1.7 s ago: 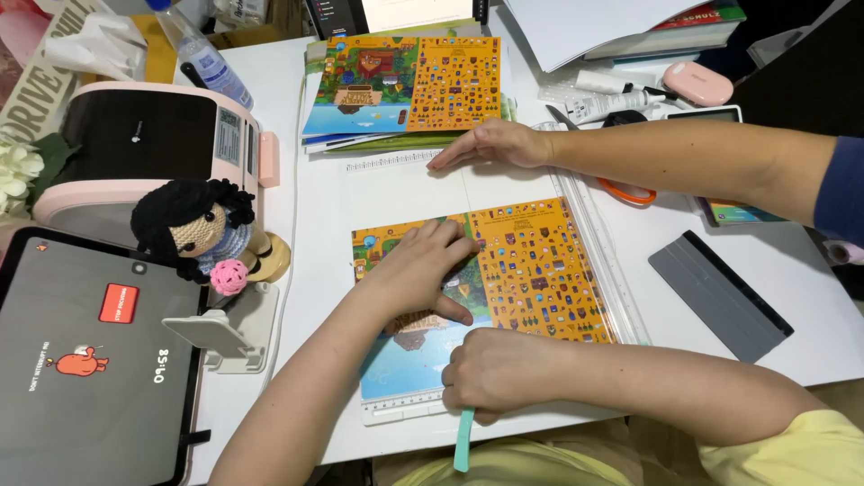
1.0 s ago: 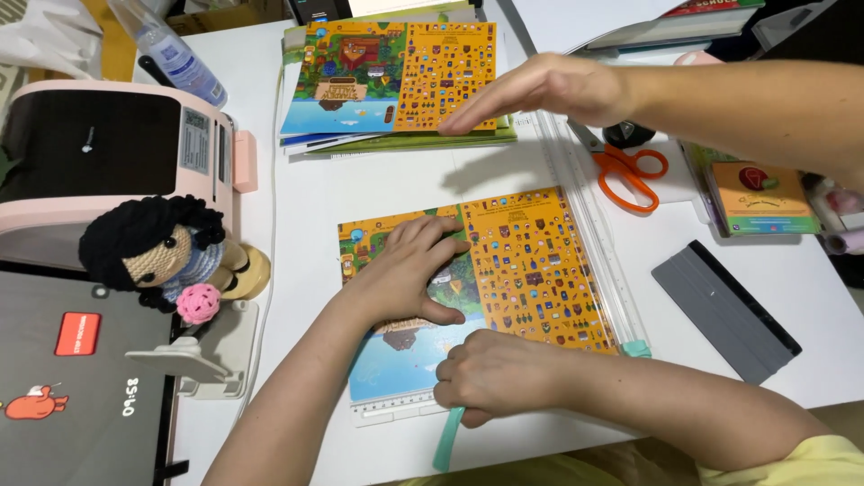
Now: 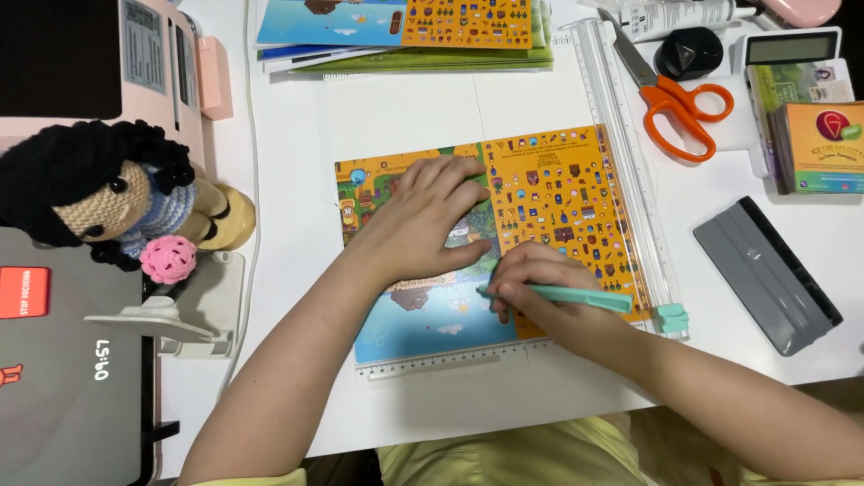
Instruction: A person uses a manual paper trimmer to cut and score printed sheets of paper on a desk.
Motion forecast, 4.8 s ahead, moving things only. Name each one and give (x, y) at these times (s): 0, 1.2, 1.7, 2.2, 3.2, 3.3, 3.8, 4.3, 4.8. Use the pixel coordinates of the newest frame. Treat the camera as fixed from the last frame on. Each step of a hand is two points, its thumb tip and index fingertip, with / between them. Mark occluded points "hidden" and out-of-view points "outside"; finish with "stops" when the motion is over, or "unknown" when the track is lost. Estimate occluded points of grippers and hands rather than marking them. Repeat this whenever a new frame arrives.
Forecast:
left hand: (484, 249)/(484, 203) (503, 288)/(506, 187) (487, 332)/(522, 206) stops
right hand: (498, 286)/(491, 303) (503, 270)/(514, 306) (493, 305)/(524, 325) (490, 301)/(524, 324) (492, 305)/(531, 326) stops

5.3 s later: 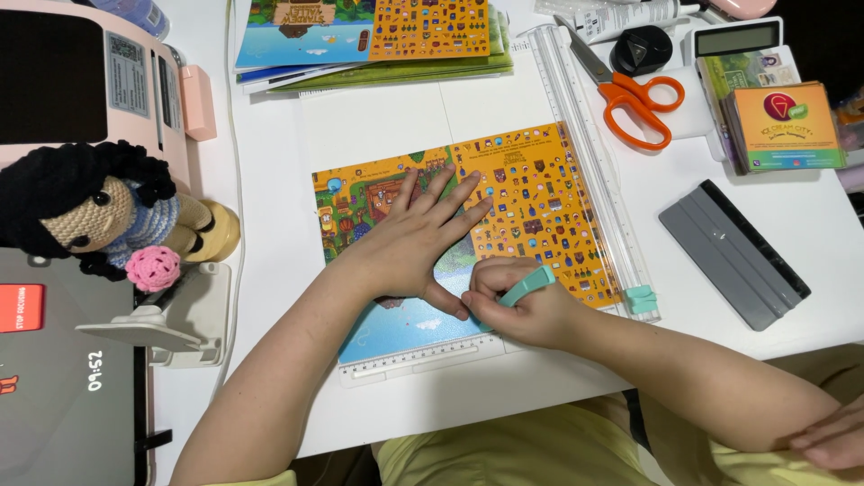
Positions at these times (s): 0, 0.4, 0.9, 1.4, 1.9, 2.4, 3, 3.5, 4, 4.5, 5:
teal plastic scoring tool: (517, 290) (517, 291) (518, 291) (518, 290) (518, 291) (517, 290) (517, 288) (514, 298) (513, 296) (515, 306) (513, 322)
right hand: (466, 295)/(499, 312) (465, 294)/(498, 314) (464, 295)/(498, 315) (463, 295)/(499, 313) (465, 296)/(498, 314) (464, 295)/(497, 315) (460, 295)/(490, 316) (458, 304)/(487, 321) (458, 308)/(500, 317) stops

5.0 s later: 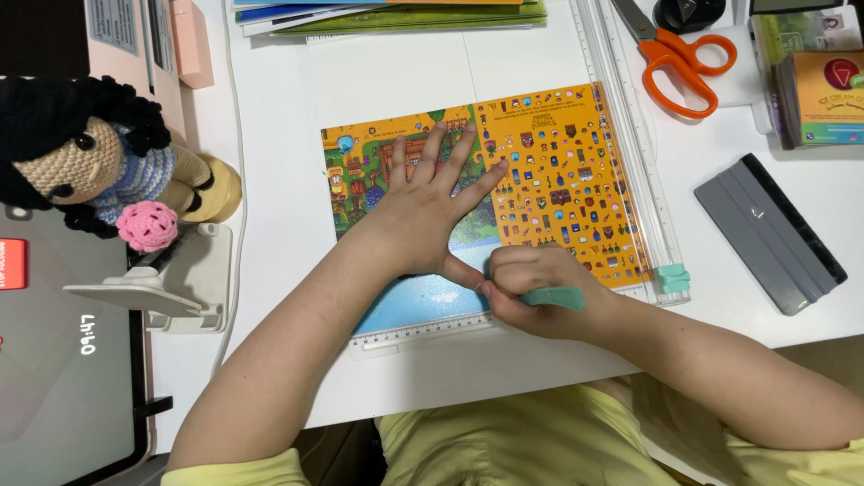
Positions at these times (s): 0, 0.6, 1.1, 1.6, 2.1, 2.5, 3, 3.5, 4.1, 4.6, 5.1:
teal plastic scoring tool: (540, 296) (541, 278) (547, 264) (546, 267) (543, 274) (545, 271) (551, 259) (560, 246) (555, 254) (546, 264) (544, 268)
right hand: (483, 285)/(529, 299) (483, 271)/(525, 289) (490, 261)/(525, 285) (489, 267)/(524, 286) (488, 271)/(526, 289) (488, 267)/(527, 287) (492, 253)/(513, 282) (502, 238)/(542, 267) (495, 248)/(525, 279) (488, 263)/(524, 285) (486, 267)/(519, 290)

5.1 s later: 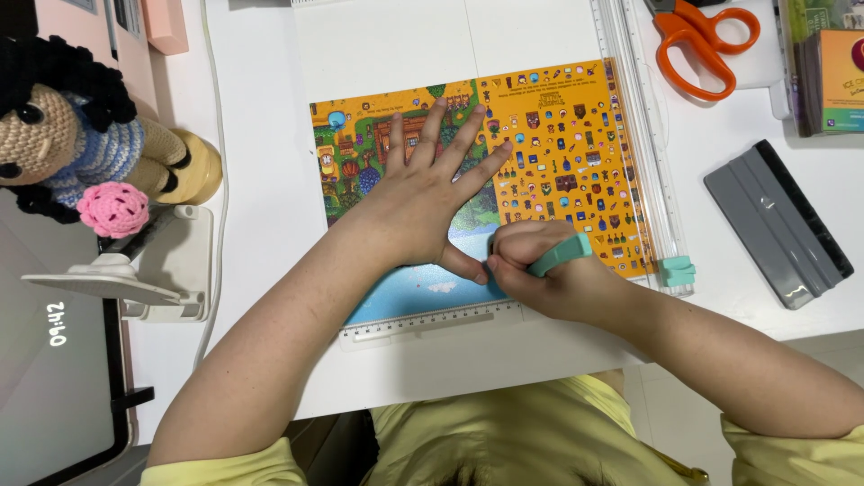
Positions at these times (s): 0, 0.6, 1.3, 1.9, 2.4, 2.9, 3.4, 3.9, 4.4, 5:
teal plastic scoring tool: (549, 261) (543, 282) (554, 251) (551, 256) (549, 257) (544, 265) (546, 265) (547, 260) (547, 263) (563, 241)
right hand: (487, 258)/(522, 282) (485, 270)/(535, 286) (489, 253)/(529, 277) (486, 256)/(530, 278) (487, 256)/(525, 280) (484, 264)/(530, 280) (484, 259)/(521, 281) (486, 259)/(534, 275) (487, 258)/(528, 278) (496, 234)/(522, 265)

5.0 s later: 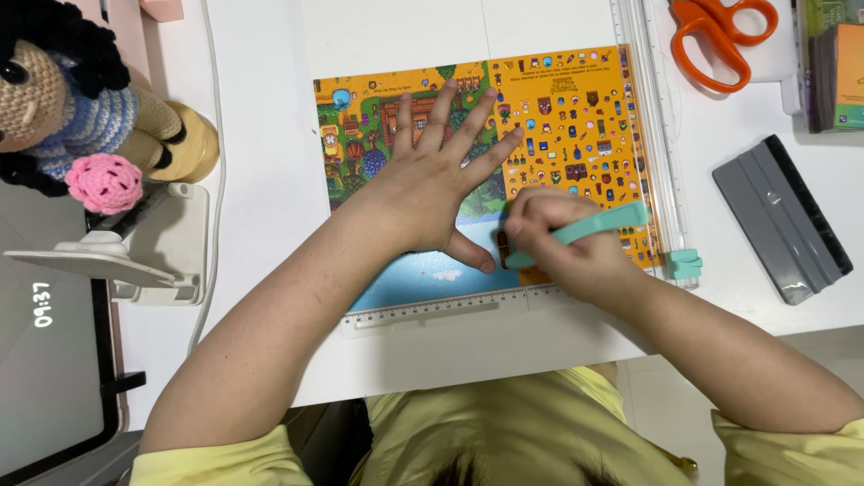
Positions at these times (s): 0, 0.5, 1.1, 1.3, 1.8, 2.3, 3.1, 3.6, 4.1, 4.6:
teal plastic scoring tool: (575, 231) (590, 297) (579, 309) (579, 310) (602, 303) (594, 295) (584, 327) (583, 323) (616, 273) (590, 287)
left hand: (494, 276)/(521, 132) (495, 276)/(521, 133) (489, 287)/(525, 146) stops
right hand: (507, 222)/(532, 254) (546, 287)/(544, 274) (539, 295)/(544, 277) (542, 296)/(546, 276) (550, 290)/(545, 271) (535, 291)/(528, 281) (544, 300)/(526, 304) (546, 293)/(528, 296) (566, 261)/(567, 253) (550, 289)/(545, 265)

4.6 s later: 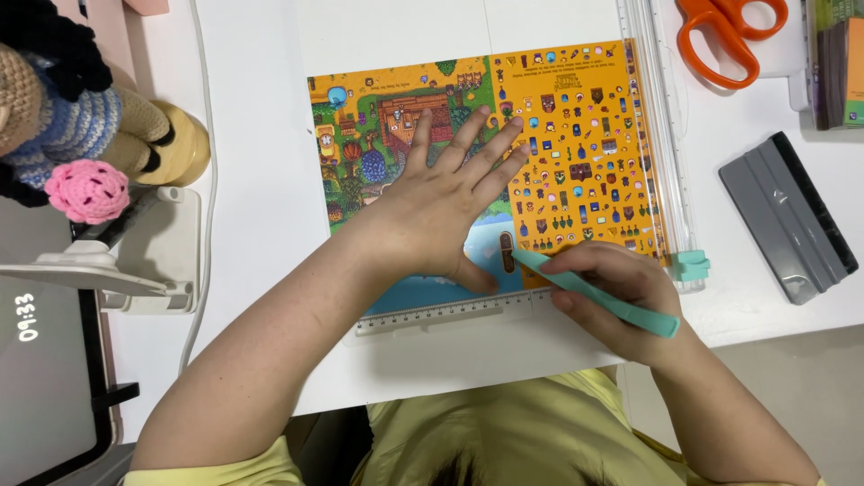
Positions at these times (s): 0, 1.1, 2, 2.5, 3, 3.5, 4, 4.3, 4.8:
teal plastic scoring tool: (595, 294) (590, 307) (599, 314) (598, 313) (603, 304) (592, 329) (585, 333) (582, 321) (581, 309)
right hand: (555, 296)/(550, 271) (559, 294)/(536, 266) (570, 291)/(543, 279) (569, 293)/(542, 279) (569, 280)/(540, 281) (560, 301)/(538, 288) (557, 303)/(535, 283) (555, 291)/(532, 272) (553, 280)/(526, 265)

